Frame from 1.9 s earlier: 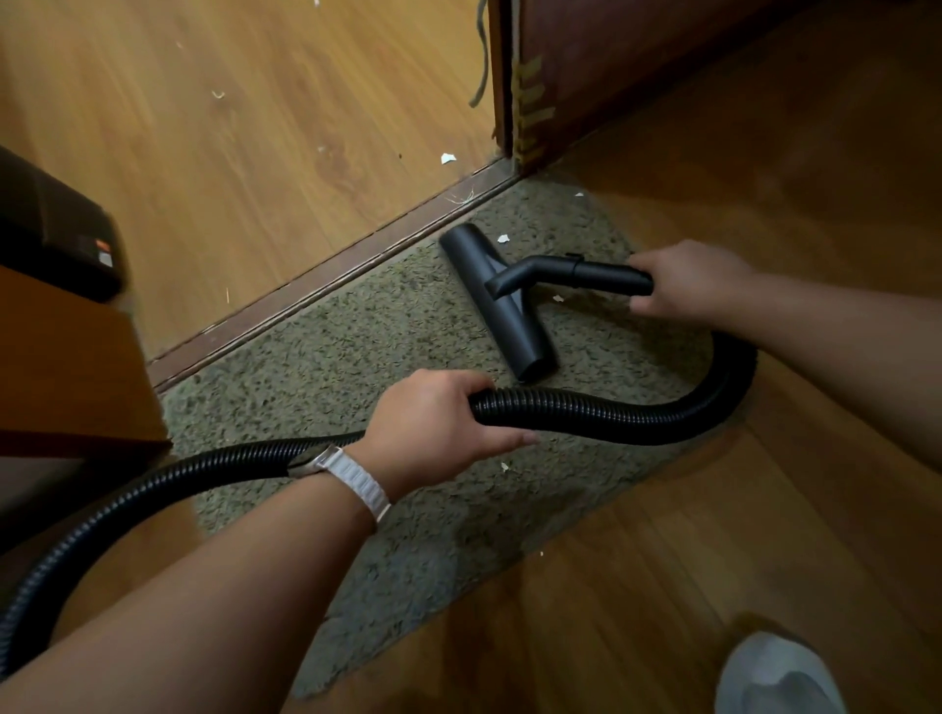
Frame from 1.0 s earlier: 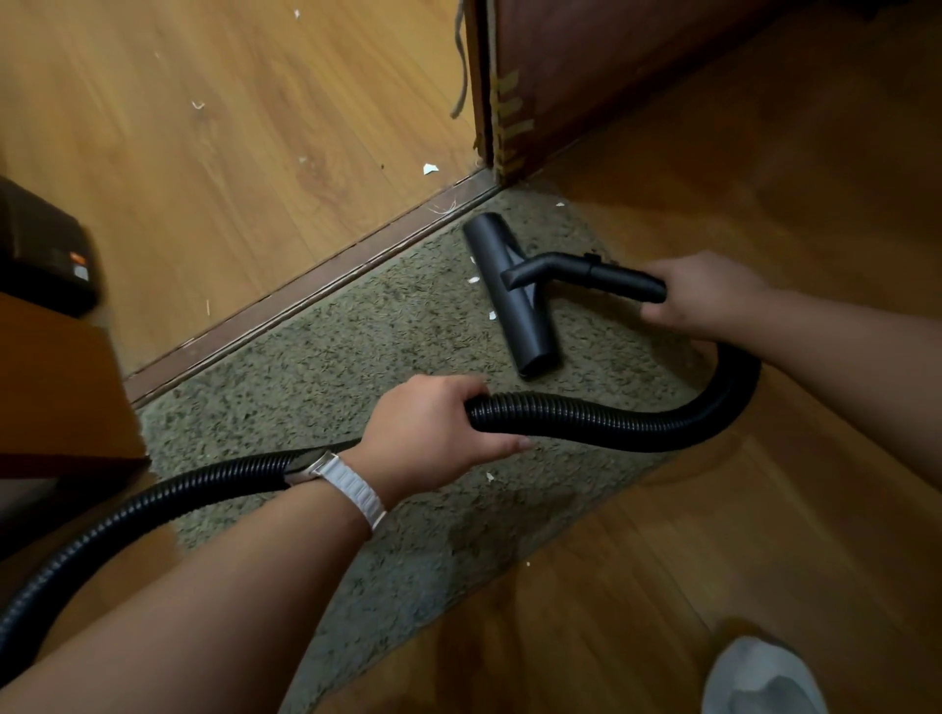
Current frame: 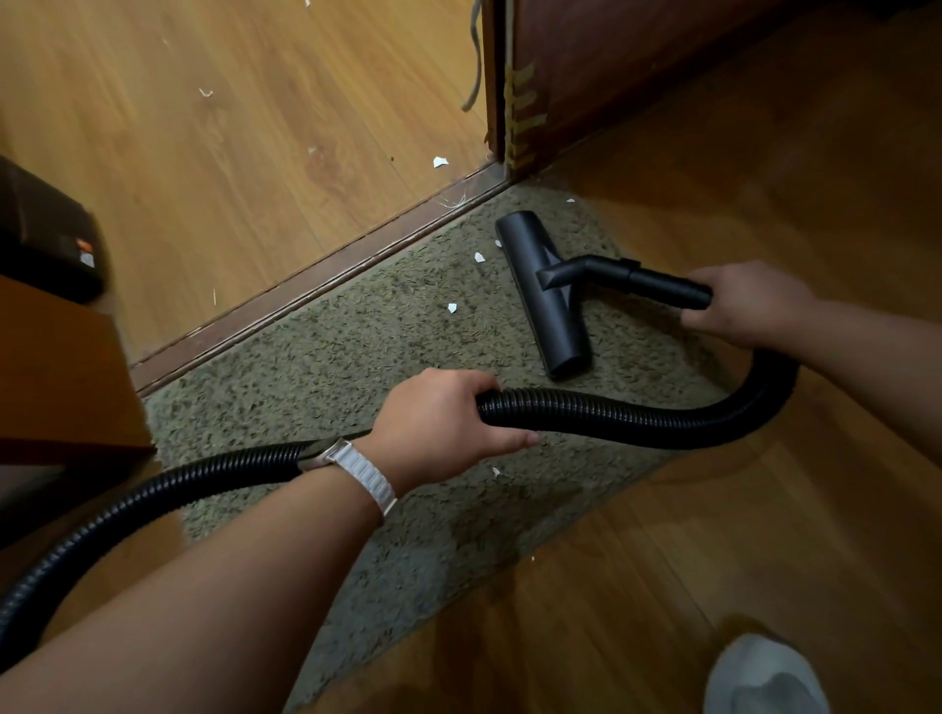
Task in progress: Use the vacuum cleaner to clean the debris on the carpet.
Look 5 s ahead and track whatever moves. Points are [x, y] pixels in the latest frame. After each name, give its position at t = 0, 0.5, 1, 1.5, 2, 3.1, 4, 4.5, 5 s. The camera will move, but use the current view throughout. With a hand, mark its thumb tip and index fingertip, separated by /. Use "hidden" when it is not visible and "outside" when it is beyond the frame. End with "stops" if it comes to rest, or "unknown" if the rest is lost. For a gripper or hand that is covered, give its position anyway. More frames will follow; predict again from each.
black vacuum hose with floor nozzle: [603, 420] [578, 425] [575, 404] [542, 404] [532, 406] [563, 405] [605, 426] [622, 408] [616, 385]
left hand: [542, 431]/[496, 411] [528, 435]/[475, 416] [509, 419]/[459, 405] [486, 418]/[436, 408] [477, 423]/[428, 414] [509, 420]/[463, 404] [552, 430]/[501, 412] [571, 419]/[519, 405] [564, 399]/[512, 389]
right hand: [681, 313]/[685, 297] [627, 316]/[623, 304] [628, 279]/[630, 266] [569, 279]/[569, 265] [542, 282]/[543, 268] [589, 285]/[586, 272] [647, 324]/[637, 311] [700, 307]/[697, 290] [723, 270]/[740, 265]

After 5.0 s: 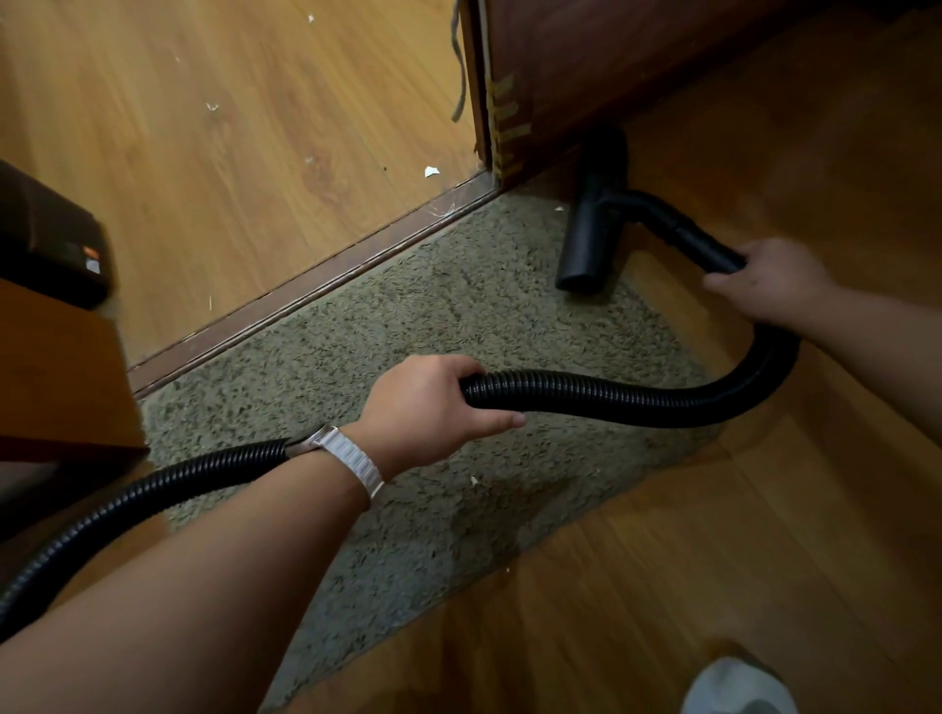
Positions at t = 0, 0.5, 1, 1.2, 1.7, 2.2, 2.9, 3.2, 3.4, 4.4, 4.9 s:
black vacuum hose with floor nozzle: [589, 396] [570, 400] [583, 406] [567, 405] [545, 409] [504, 414] [568, 443] [571, 490] [583, 550] [564, 578] [598, 557]
left hand: [526, 411]/[478, 399] [511, 409]/[469, 396] [523, 415]/[477, 403] [511, 418]/[467, 408] [486, 421]/[446, 404] [431, 438]/[392, 426] [495, 465]/[448, 443] [496, 531]/[450, 494] [513, 614]/[465, 566] [483, 651]/[437, 608] [523, 644]/[472, 608]
right hand: [704, 281]/[724, 276] [671, 279]/[686, 279] [692, 286]/[710, 285] [664, 278]/[682, 277] [662, 286]/[685, 291] [622, 277]/[645, 278] [686, 325]/[712, 328] [621, 351]/[627, 343] [609, 393]/[607, 389] [586, 436]/[582, 423] [633, 396]/[633, 390]

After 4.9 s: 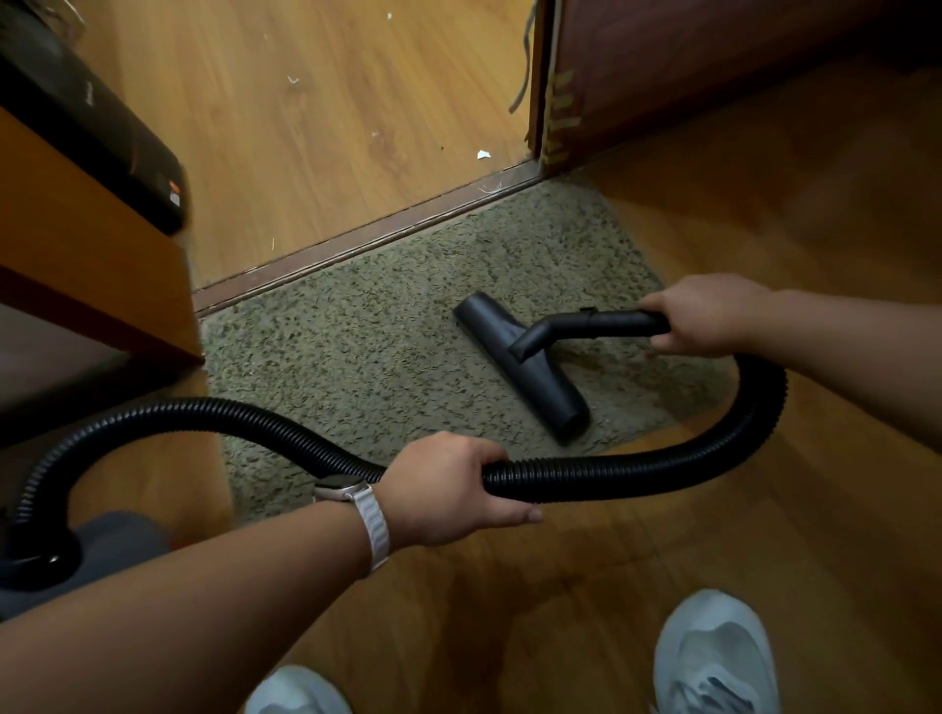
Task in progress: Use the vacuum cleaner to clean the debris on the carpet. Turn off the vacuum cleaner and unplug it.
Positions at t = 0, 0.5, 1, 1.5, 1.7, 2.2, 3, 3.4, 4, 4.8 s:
black vacuum hose with floor nozzle: [603, 477] [544, 458] [526, 465] [466, 459] [116, 430] stops
left hand: [541, 507]/[497, 485] [482, 468]/[446, 440] [473, 469]/[453, 442] [372, 413]/[357, 366] [172, 496]/[174, 433] outside outside outside outside outside
right hand: [649, 341]/[649, 337] [571, 315]/[575, 309] [547, 334]/[546, 318] [395, 334]/[385, 306] [238, 391]/[219, 348] outside outside outside outside outside

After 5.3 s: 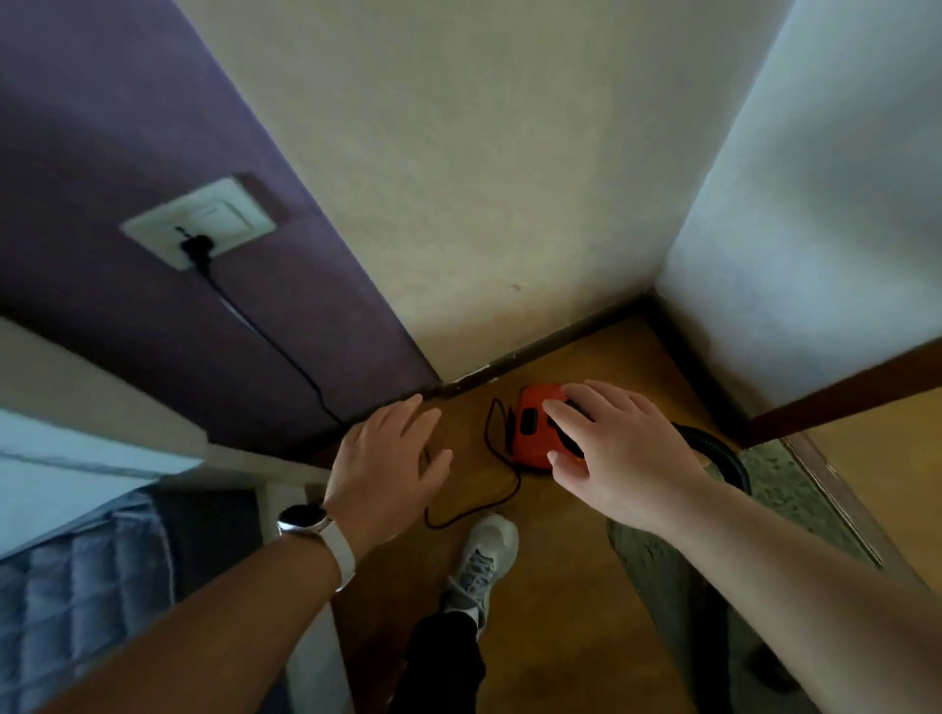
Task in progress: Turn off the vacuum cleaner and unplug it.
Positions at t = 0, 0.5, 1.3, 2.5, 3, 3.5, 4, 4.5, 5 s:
black vacuum hose with floor nozzle: [709, 633] [709, 633] [709, 633] [709, 633] [709, 633] [709, 633] [709, 633] [709, 633] [712, 614]
red canister vacuum cleaner: [552, 430] [552, 430] [552, 430] [552, 430] [552, 430] [552, 430] [552, 430] [552, 430] [579, 437]
black power cord with plug: [316, 390] [316, 390] [298, 338] [562, 436] [600, 406] [563, 359] [605, 379] [580, 388] [620, 400]
left hand: [446, 444]/[434, 407] [223, 354]/[216, 332] [230, 288]/[246, 313] [566, 335]/[561, 352] [612, 398]/[626, 397] [499, 347]/[506, 350] [661, 374]/[638, 365] [585, 396]/[590, 390] [618, 430]/[622, 398]
right hand: [545, 452]/[546, 402] [326, 416]/[334, 362] [269, 343]/[295, 366] [643, 378]/[649, 394] [636, 387]/[655, 391] [710, 376]/[711, 383] [642, 343]/[656, 350] [650, 394]/[662, 384] [705, 474]/[734, 446]

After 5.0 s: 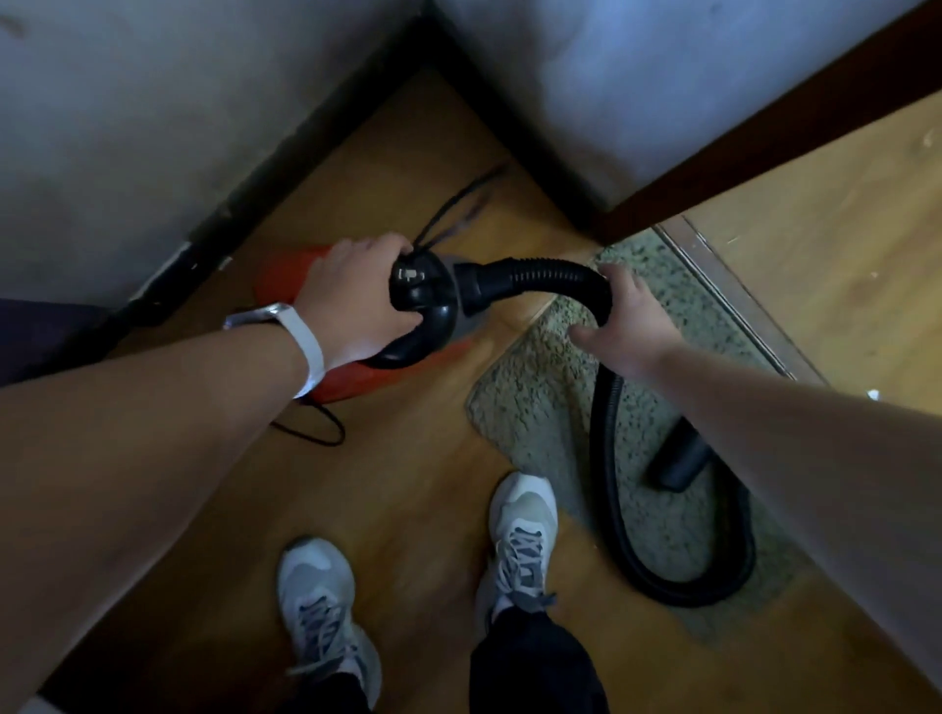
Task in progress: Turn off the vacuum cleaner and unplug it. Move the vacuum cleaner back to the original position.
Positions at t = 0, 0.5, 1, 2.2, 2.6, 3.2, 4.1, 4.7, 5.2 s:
black vacuum hose with floor nozzle: [608, 515] [595, 498] [629, 515] hidden hidden hidden hidden hidden hidden
red canister vacuum cleaner: [383, 321] [380, 316] [399, 358] hidden hidden hidden hidden hidden hidden
black power cord with plug: [419, 243] [420, 249] [427, 270] hidden hidden hidden hidden hidden hidden
left hand: [419, 314]/[410, 247] [424, 308]/[400, 278] [416, 339]/[409, 326] unknown
right hand: [569, 329]/[601, 265] [581, 351]/[598, 332] [650, 374]/[662, 377] unknown

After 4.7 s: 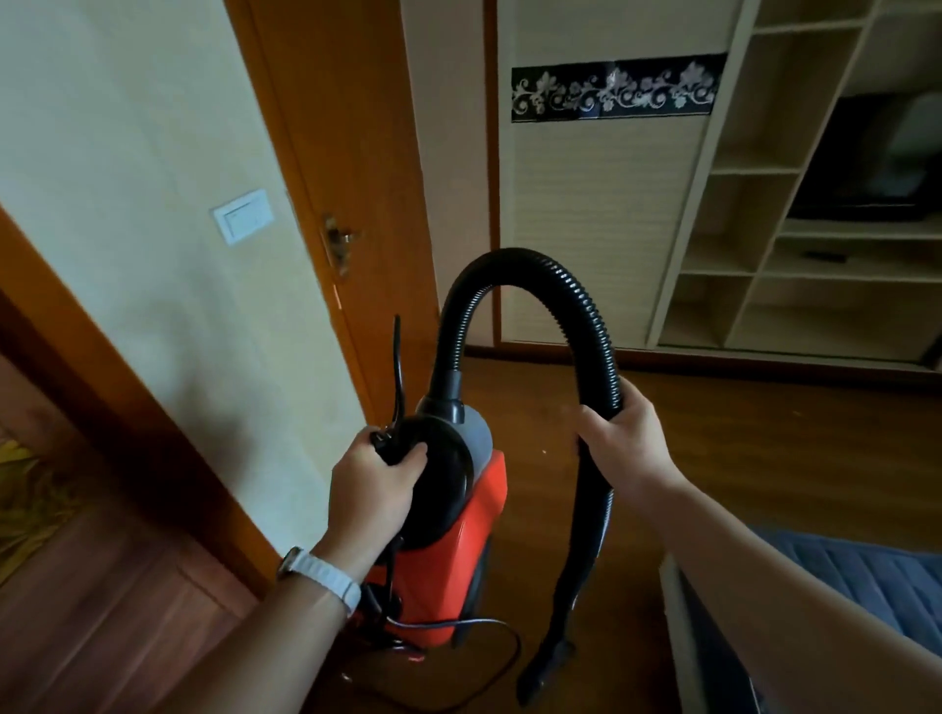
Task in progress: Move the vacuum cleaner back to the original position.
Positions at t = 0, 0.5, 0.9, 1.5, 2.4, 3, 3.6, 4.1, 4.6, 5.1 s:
black vacuum hose with floor nozzle: [598, 434] [630, 312] [664, 264] [765, 230] [925, 200] outside outside outside outside outside
red canister vacuum cleaner: [434, 523] [509, 363] [545, 287] [659, 259] [807, 208] outside outside outside outside outside
black power cord with plug: [396, 427] [498, 300] [552, 241] [660, 219] [828, 181] outside outside outside outside outside
left hand: [421, 442]/[405, 448] [513, 314]/[503, 318] [561, 255]/[553, 258] [671, 229]/[662, 234] [833, 188]/[821, 197] outside outside outside outside outside
right hand: [565, 412]/[578, 400] [611, 296]/[620, 290] [652, 254]/[659, 248] [755, 220]/[762, 217] [921, 193]/[929, 191] outside outside outside outside outside

